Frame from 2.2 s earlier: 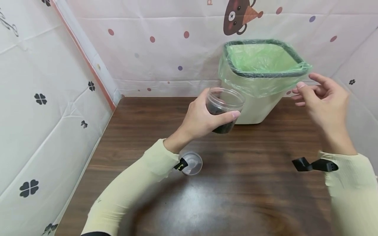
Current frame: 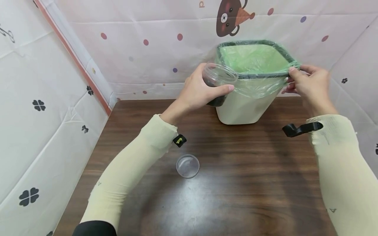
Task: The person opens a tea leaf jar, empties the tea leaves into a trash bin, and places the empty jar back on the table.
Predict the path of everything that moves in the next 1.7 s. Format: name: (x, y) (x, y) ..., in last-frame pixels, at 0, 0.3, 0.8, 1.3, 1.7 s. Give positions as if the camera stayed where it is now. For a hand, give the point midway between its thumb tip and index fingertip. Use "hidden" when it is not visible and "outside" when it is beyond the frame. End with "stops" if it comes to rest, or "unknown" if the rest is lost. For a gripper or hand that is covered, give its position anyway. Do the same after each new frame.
clear plastic tea jar: (219, 84) (219, 77) (222, 68) (223, 63) (227, 60)
left hand: (225, 73) (221, 69) (227, 60) (226, 54) (229, 53)

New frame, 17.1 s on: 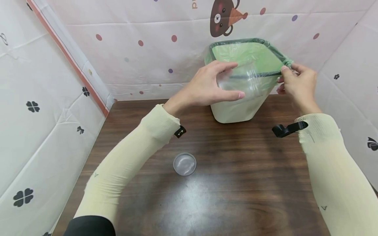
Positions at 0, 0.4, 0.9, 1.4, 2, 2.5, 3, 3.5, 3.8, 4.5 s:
clear plastic tea jar: (239, 81) (238, 91) (235, 101) (232, 113) (230, 123) (228, 129) (227, 135) (225, 142) (224, 146) (223, 156)
left hand: (243, 78) (241, 86) (238, 96) (233, 108) (229, 119) (229, 125) (229, 131) (226, 140) (224, 145) (222, 155)

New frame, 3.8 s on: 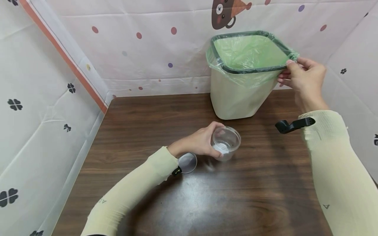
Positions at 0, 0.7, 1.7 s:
clear plastic tea jar: (225, 143) (224, 153) (225, 155)
left hand: (225, 143) (223, 153) unknown

